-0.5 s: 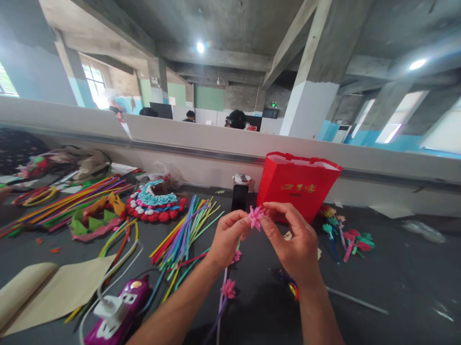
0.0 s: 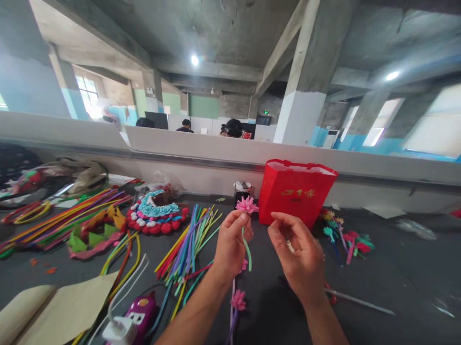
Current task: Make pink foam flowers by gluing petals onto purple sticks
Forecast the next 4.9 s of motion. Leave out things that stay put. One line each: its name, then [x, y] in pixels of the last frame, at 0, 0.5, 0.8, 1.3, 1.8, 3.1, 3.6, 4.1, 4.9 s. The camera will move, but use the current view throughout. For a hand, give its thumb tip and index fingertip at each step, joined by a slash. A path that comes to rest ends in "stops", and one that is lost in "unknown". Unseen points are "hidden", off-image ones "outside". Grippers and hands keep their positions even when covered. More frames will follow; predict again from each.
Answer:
pink flower with green stem: [246, 206] [266, 234] [256, 262] [257, 262] [283, 291] [278, 288] [271, 281] [277, 282] [280, 288]
left hand: [248, 216]/[245, 218] [266, 243]/[261, 245] [258, 270]/[252, 273] [259, 273]/[254, 272] [281, 298]/[276, 295] [275, 293]/[271, 296] [267, 284]/[263, 288] [273, 286]/[266, 292] [277, 291]/[274, 295]
right hand: [273, 232]/[275, 218] [282, 284]/[279, 273] [287, 292]/[280, 284] [273, 342]/[265, 338] [305, 313]/[302, 297] [292, 300]/[287, 297] [283, 289]/[281, 292] [293, 288]/[289, 290] [293, 298]/[291, 306]

